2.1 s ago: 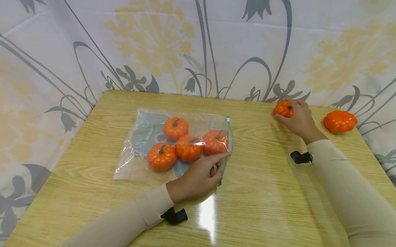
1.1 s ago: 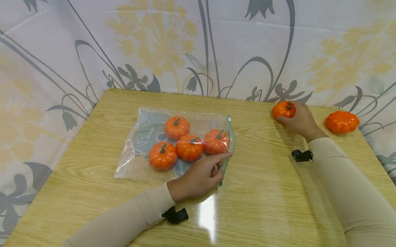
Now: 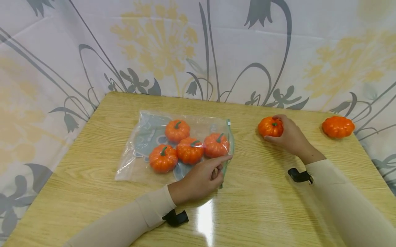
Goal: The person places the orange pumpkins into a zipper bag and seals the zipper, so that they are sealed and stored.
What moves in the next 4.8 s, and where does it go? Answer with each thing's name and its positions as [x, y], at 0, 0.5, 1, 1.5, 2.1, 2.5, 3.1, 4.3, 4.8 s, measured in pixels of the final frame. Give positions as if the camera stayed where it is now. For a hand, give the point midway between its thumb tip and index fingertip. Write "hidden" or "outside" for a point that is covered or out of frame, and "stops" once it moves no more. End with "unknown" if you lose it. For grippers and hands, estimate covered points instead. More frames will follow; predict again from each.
small orange pumpkin: [271, 128] [260, 134] [249, 144] [247, 149] [244, 155] [243, 156] [241, 157] [236, 158] [234, 159]
right hand: [269, 128] [260, 135] [250, 144] [246, 150] [243, 155] [242, 156] [241, 157] [236, 159] [236, 159]

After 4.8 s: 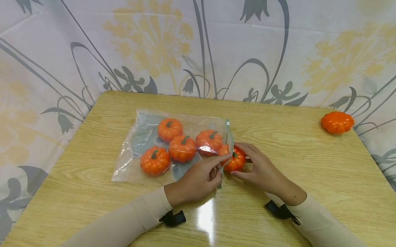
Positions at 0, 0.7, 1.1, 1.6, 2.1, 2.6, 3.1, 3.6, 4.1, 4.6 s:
small orange pumpkin: [232, 157] [230, 156] [228, 153] [223, 149] [218, 147] [214, 148] [213, 148] stops
right hand: [233, 158] [234, 155] [233, 151] [229, 149] [227, 146] [225, 147] [225, 148] [224, 147] [227, 146] [243, 131]

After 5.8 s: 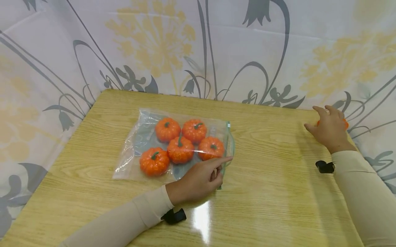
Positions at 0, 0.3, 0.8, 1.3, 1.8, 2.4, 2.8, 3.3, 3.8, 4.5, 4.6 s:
small orange pumpkin: [333, 125] [333, 125] [331, 124] [329, 124] [328, 124] [325, 124] [313, 121] [294, 124] [277, 131] [260, 138] [258, 139]
right hand: [310, 115] [316, 116] [322, 118] [326, 119] [327, 123] [325, 121] [314, 119] [296, 120] [279, 128] [261, 136] [259, 137]

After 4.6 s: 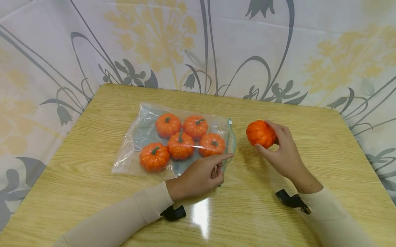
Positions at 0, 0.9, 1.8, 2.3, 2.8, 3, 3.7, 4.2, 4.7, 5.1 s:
small orange pumpkin: [261, 134] [250, 142] [247, 148] [241, 152] [238, 154] [237, 154] [234, 153] [230, 152] [227, 151] [225, 150]
right hand: [260, 133] [251, 141] [246, 145] [242, 150] [239, 153] stops

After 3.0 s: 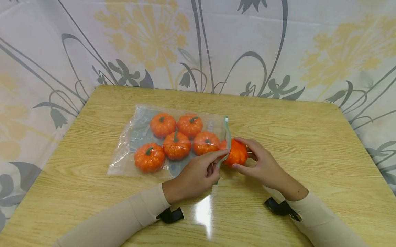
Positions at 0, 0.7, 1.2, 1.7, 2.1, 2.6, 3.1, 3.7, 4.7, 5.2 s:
small orange pumpkin: [234, 152] [230, 151] [227, 151] [223, 149] [222, 148] [217, 147] [213, 147] [214, 145] [217, 142] [217, 142]
right hand: [235, 151] [235, 151] [234, 152] [232, 151] [233, 151] [230, 151] [226, 151] [225, 147] [227, 144] [230, 139]

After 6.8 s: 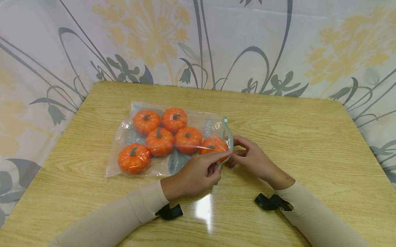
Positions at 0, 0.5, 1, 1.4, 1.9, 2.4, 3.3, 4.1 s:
clear zipper bag with green seal: [171, 141] [169, 140] [169, 141] [169, 142] [168, 142] [167, 141] [167, 146] [168, 149]
small orange pumpkin: [213, 149] [211, 152] [210, 152] [212, 152] [210, 144] [208, 137] stops
left hand: [227, 159] [227, 157] [229, 158] [224, 164] [219, 172] [216, 171] [217, 183] [217, 188]
right hand: [228, 146] [224, 157] [224, 156] [225, 153] [226, 145] [226, 141] [226, 140] [225, 137]

